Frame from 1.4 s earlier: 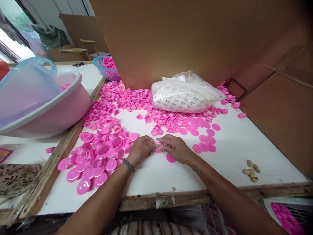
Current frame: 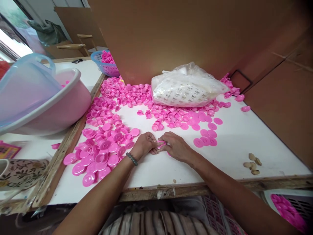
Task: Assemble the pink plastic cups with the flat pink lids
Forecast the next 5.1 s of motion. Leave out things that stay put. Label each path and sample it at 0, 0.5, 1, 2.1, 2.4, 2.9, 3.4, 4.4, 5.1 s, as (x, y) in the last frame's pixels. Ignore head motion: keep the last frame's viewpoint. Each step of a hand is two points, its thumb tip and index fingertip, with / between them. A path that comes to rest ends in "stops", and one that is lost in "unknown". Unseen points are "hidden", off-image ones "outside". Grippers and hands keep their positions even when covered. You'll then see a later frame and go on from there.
flat pink lid: (171, 152) (171, 152) (174, 150) (161, 141) (162, 143) (161, 143) (163, 146) hidden hidden
flat pink lid: hidden hidden hidden hidden hidden hidden hidden (164, 146) (153, 150)
flat pink lid: hidden hidden hidden hidden hidden hidden hidden (198, 144) (161, 146)
small pink plastic cup: hidden (161, 128) (170, 129) (161, 138) hidden hidden hidden hidden hidden
left hand: (165, 143)/(156, 140) (119, 127)/(113, 126) (177, 154)/(175, 151) (162, 145)/(162, 137) (163, 139)/(157, 138) (164, 141)/(156, 140) (163, 143)/(157, 139) (164, 147)/(163, 145) (156, 151)/(153, 142)
right hand: (161, 147)/(160, 144) (162, 130)/(159, 127) (169, 130)/(172, 135) (165, 140)/(164, 145) (164, 137)/(160, 133) (160, 145)/(158, 141) (160, 151)/(159, 145) (194, 144)/(196, 138) (171, 127)/(172, 133)

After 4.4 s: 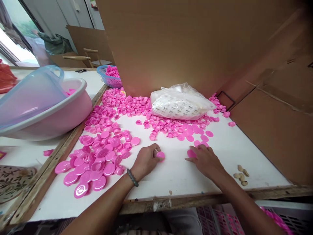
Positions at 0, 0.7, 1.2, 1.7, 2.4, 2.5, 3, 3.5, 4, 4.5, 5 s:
flat pink lid: (160, 155) (150, 159) (150, 153) (147, 152) (151, 151) (151, 151) (150, 150) (152, 153) (137, 141) hidden hidden
flat pink lid: (192, 154) (159, 155) (159, 155) (159, 155) (159, 155) (159, 155) (159, 155) (159, 155) (159, 155) (162, 154) (153, 151)
small pink plastic cup: hidden (167, 137) (151, 149) (147, 150) hidden hidden hidden hidden hidden hidden hidden
small pink plastic cup: hidden hidden hidden hidden hidden hidden hidden hidden (152, 137) (153, 143) (153, 149)
left hand: (161, 157)/(160, 154) (153, 161)/(150, 152) (150, 155)/(149, 146) (150, 155)/(149, 145) (152, 146)/(146, 146) (152, 146)/(146, 148) (153, 146)/(145, 148) (155, 149)/(147, 148) (137, 138)/(132, 138) (164, 157)/(162, 152) (155, 153)/(154, 146)
right hand: (188, 155)/(190, 149) (168, 138)/(169, 144) (155, 149)/(155, 155) (154, 152)/(152, 157) (151, 152)/(153, 153) (150, 152)/(154, 153) (150, 152)/(152, 151) (152, 155)/(151, 151) (153, 142)/(151, 141) (158, 137)/(159, 141) (160, 150)/(159, 156)

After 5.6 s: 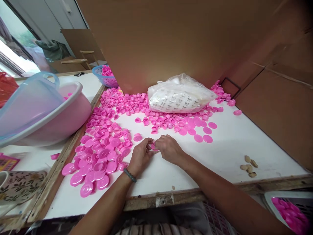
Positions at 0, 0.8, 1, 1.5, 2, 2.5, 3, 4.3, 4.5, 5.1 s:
flat pink lid: (154, 148) (159, 163) (157, 148) (157, 152) (154, 147) (155, 149) (155, 150) hidden hidden hidden
small pink plastic cup: hidden hidden hidden hidden hidden hidden hidden (172, 136) (164, 139) (159, 140)
left hand: (155, 150)/(154, 142) (152, 142)/(149, 144) (157, 144)/(152, 145) (159, 148)/(153, 146) (155, 143)/(150, 147) (157, 148)/(151, 145) (156, 149)/(150, 147) (165, 146)/(166, 143) (163, 145)/(161, 141) (162, 145)/(160, 138)
right hand: (160, 146)/(158, 151) (158, 168)/(161, 163) (157, 148)/(155, 146) (158, 152)/(157, 153) (154, 149)/(159, 149) (155, 152)/(155, 149) (154, 153)/(154, 150) (171, 137)/(174, 141) (167, 139)/(167, 144) (163, 142)/(162, 145)

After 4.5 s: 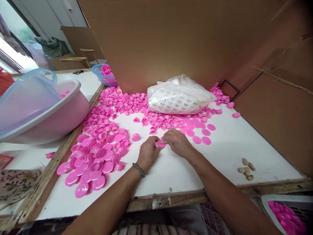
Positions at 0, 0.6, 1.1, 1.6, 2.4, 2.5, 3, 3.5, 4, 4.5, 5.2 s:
flat pink lid: hidden (181, 133) (181, 133) (181, 133) (181, 133) (181, 133) (165, 142) (158, 146) (157, 146) (154, 143) (155, 146)
small pink plastic cup: hidden hidden hidden hidden hidden hidden hidden hidden (164, 134) (154, 141) hidden
left hand: (161, 147)/(159, 142) (160, 146)/(158, 139) (158, 140)/(152, 141) (158, 140)/(152, 141) (161, 144)/(154, 142) (160, 145)/(155, 143) (137, 132)/(134, 130) (153, 134)/(155, 136) (159, 148)/(157, 142) (157, 146)/(155, 136) (157, 142)/(152, 143)
right hand: (165, 140)/(166, 145) (161, 143)/(160, 146) (157, 148)/(155, 145) (154, 147)/(155, 144) (157, 148)/(155, 144) (158, 146)/(158, 146) (167, 139)/(167, 144) (163, 139)/(156, 135) (165, 135)/(165, 139) (161, 143)/(159, 149) (157, 142)/(154, 139)

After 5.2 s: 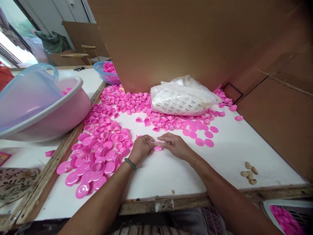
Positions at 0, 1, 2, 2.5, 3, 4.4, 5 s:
flat pink lid: hidden hidden (184, 133) (161, 147) (158, 142) (157, 144) (160, 147)
small pink plastic cup: hidden hidden hidden hidden (168, 125) (158, 141) hidden
left hand: (160, 143)/(155, 144) (161, 148)/(154, 144) (122, 124)/(116, 125) (165, 151)/(160, 142) (158, 144)/(157, 138) (160, 147)/(158, 137) (162, 145)/(155, 143)
right hand: (160, 144)/(157, 140) (157, 153)/(156, 147) (184, 135)/(187, 134) (170, 132)/(162, 129) (170, 129)/(167, 131) (161, 139)/(160, 143) (160, 149)/(154, 146)

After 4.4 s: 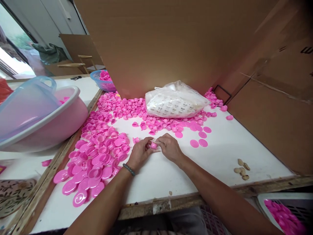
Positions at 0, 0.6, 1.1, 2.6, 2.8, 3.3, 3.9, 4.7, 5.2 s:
flat pink lid: (167, 150) (167, 150) (167, 150) (167, 150) (167, 150) (169, 150) (168, 146) (160, 145) (161, 148)
flat pink lid: (179, 135) (179, 135) (179, 135) hidden (177, 134) (174, 143) (173, 145) hidden hidden
small pink plastic cup: hidden hidden hidden hidden hidden hidden (166, 130) (159, 144) hidden
left hand: (156, 149)/(154, 140) (157, 147)/(151, 146) (157, 146)/(150, 147) (150, 148)/(144, 147) (112, 137)/(106, 137) (168, 153)/(169, 149) (168, 147)/(169, 145) (161, 148)/(160, 136) (162, 146)/(159, 144)
right hand: (157, 142)/(156, 146) (156, 151)/(150, 148) (155, 153)/(158, 150) (171, 133)/(173, 137) (177, 136)/(179, 138) (177, 139)/(180, 144) (167, 131)/(167, 134) (166, 145)/(164, 151) (165, 140)/(162, 143)

